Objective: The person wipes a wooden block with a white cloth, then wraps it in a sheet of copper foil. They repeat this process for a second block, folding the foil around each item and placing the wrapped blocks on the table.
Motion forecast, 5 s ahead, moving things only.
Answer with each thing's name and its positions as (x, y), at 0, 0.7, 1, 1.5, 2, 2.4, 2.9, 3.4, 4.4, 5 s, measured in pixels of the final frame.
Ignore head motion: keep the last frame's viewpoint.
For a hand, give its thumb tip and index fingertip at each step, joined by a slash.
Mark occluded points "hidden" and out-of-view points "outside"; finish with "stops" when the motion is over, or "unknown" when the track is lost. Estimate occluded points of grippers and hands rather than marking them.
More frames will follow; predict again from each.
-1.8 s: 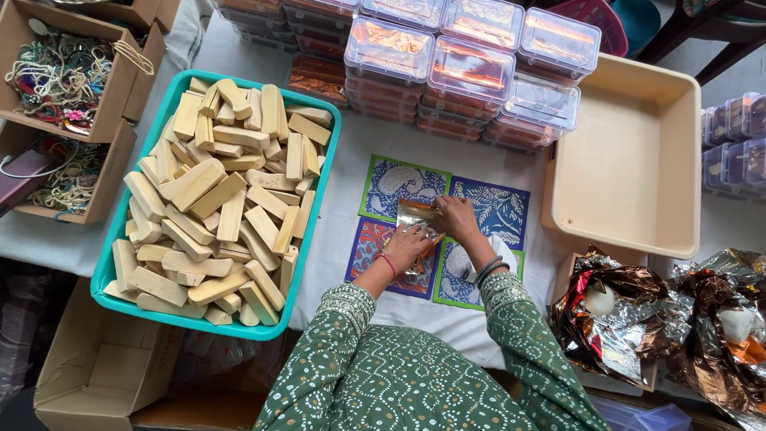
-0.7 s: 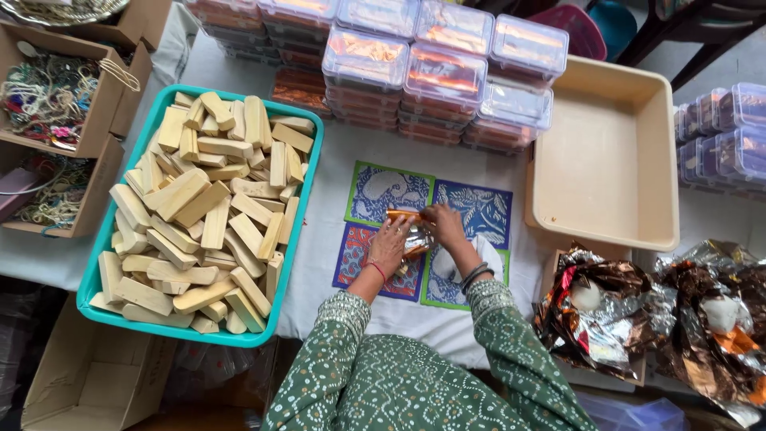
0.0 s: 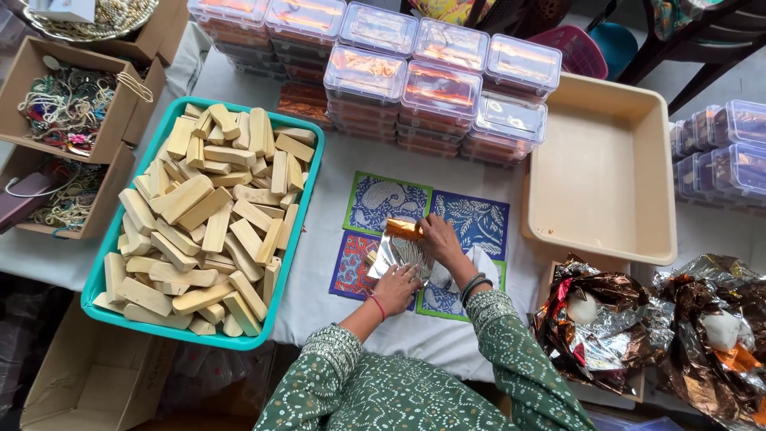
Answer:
left hand: (412, 297)/(421, 281) (408, 298)/(419, 278) (409, 298)/(420, 279) (410, 302)/(417, 281) (409, 301)/(418, 280) (409, 303)/(418, 280) (416, 294)/(418, 280) (412, 291)/(417, 282) (410, 221)/(413, 219) (402, 224)/(404, 218)

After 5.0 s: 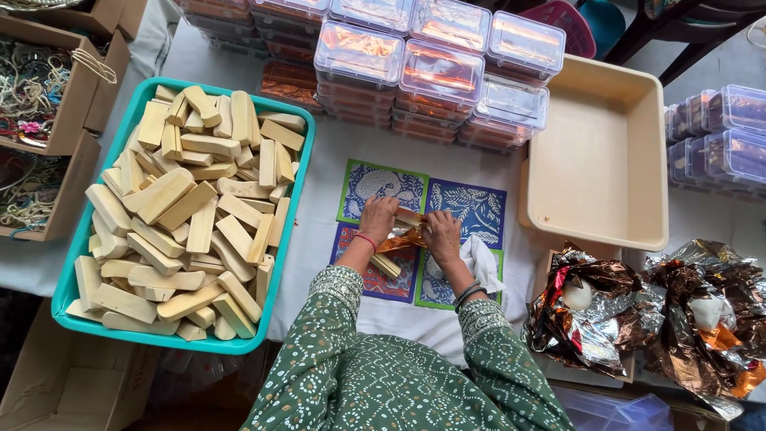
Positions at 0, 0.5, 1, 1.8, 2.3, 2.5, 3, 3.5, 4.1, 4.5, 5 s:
left hand: (393, 214)/(395, 207) (380, 227)/(384, 215) (401, 221)/(404, 217) (397, 217)/(403, 212) (397, 215)/(405, 205) (393, 219)/(404, 212) (386, 207)/(393, 195) (400, 278)/(401, 271) (387, 224)/(388, 220) (399, 222)/(403, 212) (397, 221)/(401, 219)
right hand: (422, 229)/(424, 217) (419, 235)/(420, 228) (420, 239)/(420, 228) (436, 238)/(437, 234) (418, 224)/(418, 217) (419, 220)/(420, 216) (418, 223)/(421, 219) stops

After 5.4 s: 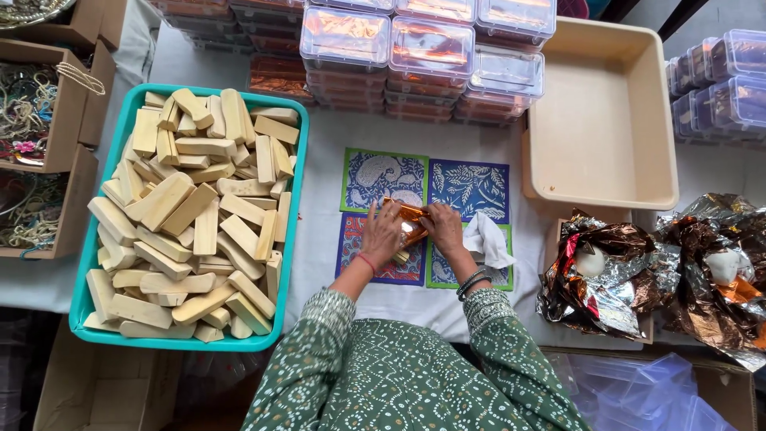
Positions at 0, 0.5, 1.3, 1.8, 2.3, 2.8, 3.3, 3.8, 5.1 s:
rolled copper foil sheet: (412, 223) (399, 226) (399, 231) (397, 232) (413, 219) (429, 210) (425, 210) (421, 205) (436, 207)
left hand: (400, 234)/(399, 223) (402, 260)/(405, 260) (409, 292)/(409, 271) (368, 250)/(364, 241) (362, 221)/(366, 212) (410, 217)/(426, 211) (408, 213)/(427, 211) (400, 200)/(418, 194) (390, 181)/(394, 172)
right hand: (420, 219)/(422, 210) (420, 225)/(422, 215) (420, 231)/(419, 220) (417, 239)/(419, 224) (429, 238)/(430, 220) (442, 235)/(445, 215) (439, 235)/(441, 210) (436, 228)/(438, 201) (458, 222)/(457, 212)

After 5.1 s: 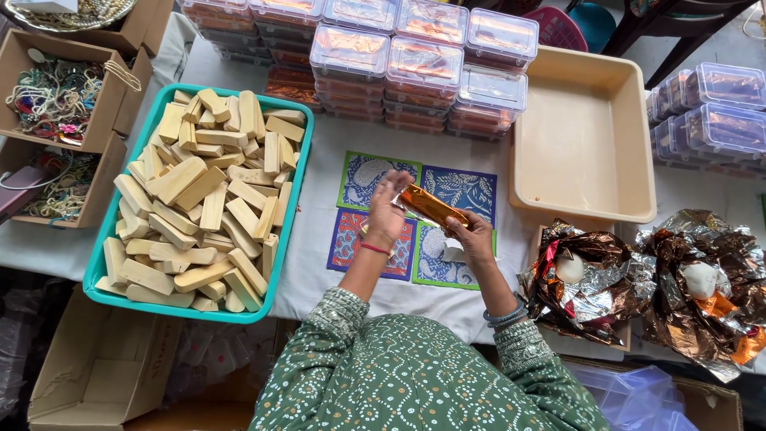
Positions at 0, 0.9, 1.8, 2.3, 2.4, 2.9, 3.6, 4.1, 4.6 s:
rolled copper foil sheet: (431, 207) (424, 206) (416, 223) (395, 228) (387, 228) (358, 214) (360, 208) stops
grooved wooden block: (365, 231) (365, 231) (365, 231) (365, 231) (365, 231) (365, 231) (365, 231) (388, 243) (401, 249)
white cloth: (455, 247) (455, 247) (455, 247) (455, 247) (455, 247) (455, 247) (455, 247) (455, 247) (464, 233)
left hand: (388, 179)/(393, 172) (422, 200)/(422, 191) (412, 220)/(419, 227) (390, 226)/(396, 222) (385, 229)/(389, 223) (342, 232)/(346, 226) (349, 247)/(353, 244) (382, 242)/(383, 241) (388, 236)/(389, 239)
right hand: (449, 218)/(449, 210) (447, 220)/(439, 215) (435, 239)/(440, 229) (413, 239)/(418, 219) (394, 247)/(399, 224) (371, 225)/(370, 211) (396, 226)/(399, 217) (401, 261)/(406, 253) (452, 253)/(463, 232)

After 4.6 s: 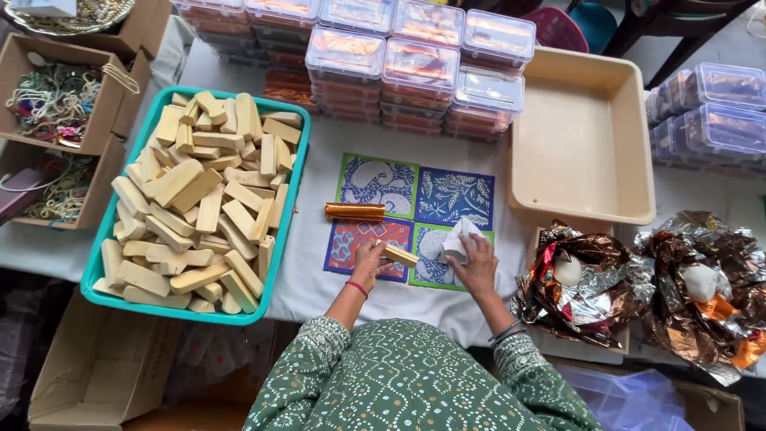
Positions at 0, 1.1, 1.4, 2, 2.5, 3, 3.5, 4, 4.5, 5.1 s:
grooved wooden block: (397, 254) (401, 234) stops
copper foil sheet: hidden hidden hidden (565, 277) (572, 280) (508, 246) (460, 221) (432, 223) (502, 236) (502, 236)
round white stone: (566, 271) (566, 271) (569, 266) (585, 273) (589, 276) (590, 273) (593, 270) hidden hidden (593, 268)
red foil sheet: (546, 259) (546, 259) (546, 259) (546, 259) (546, 259) (546, 259) (507, 253) (572, 253) (587, 254) (589, 285)
left hand: (385, 238)/(386, 242) (486, 257)/(485, 243) (555, 276)/(559, 266) (545, 279)/(547, 279) (533, 289)/(539, 287) (463, 247)/(473, 246) (436, 259)/(437, 253) (437, 259)/(433, 257) (550, 286)/(576, 270) (543, 281)/(544, 276)
right hand: (449, 257)/(461, 236) (594, 287)/(599, 284) (556, 267)/(582, 256) (577, 273)/(590, 264) (576, 281)/(597, 268) (581, 276)/(601, 266) (500, 233)/(487, 232) (572, 262)/(579, 254) (586, 279)/(575, 273) (589, 273)/(606, 264)

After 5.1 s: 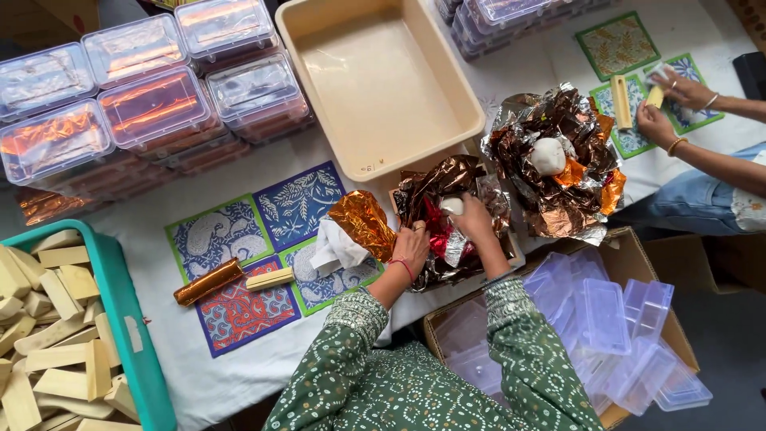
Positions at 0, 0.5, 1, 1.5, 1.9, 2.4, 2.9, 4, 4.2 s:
copper foil sheet: (364, 223) (376, 224) (389, 219) (387, 221) (395, 218) (389, 218) (388, 219) (290, 295) (288, 298)
round white stone: (451, 207) (475, 204) (459, 208) (459, 206) (463, 200) (456, 199) (438, 219) (426, 241) (426, 241)
left hand: (420, 242)/(419, 235) (427, 252)/(419, 238) (431, 244)/(426, 232) (431, 242)/(424, 231) (430, 240)/(425, 229) (434, 243)/(426, 232) (424, 237)/(419, 226) (219, 303)/(236, 275) (227, 321)/(258, 284)
right hand: (452, 211)/(462, 194) (460, 212)/(475, 193) (465, 211)/(478, 189) (451, 215)/(465, 200) (472, 208)/(484, 193) (446, 208)/(468, 188) (430, 234)/(446, 200) (301, 283)/(295, 272) (305, 267)/(301, 263)

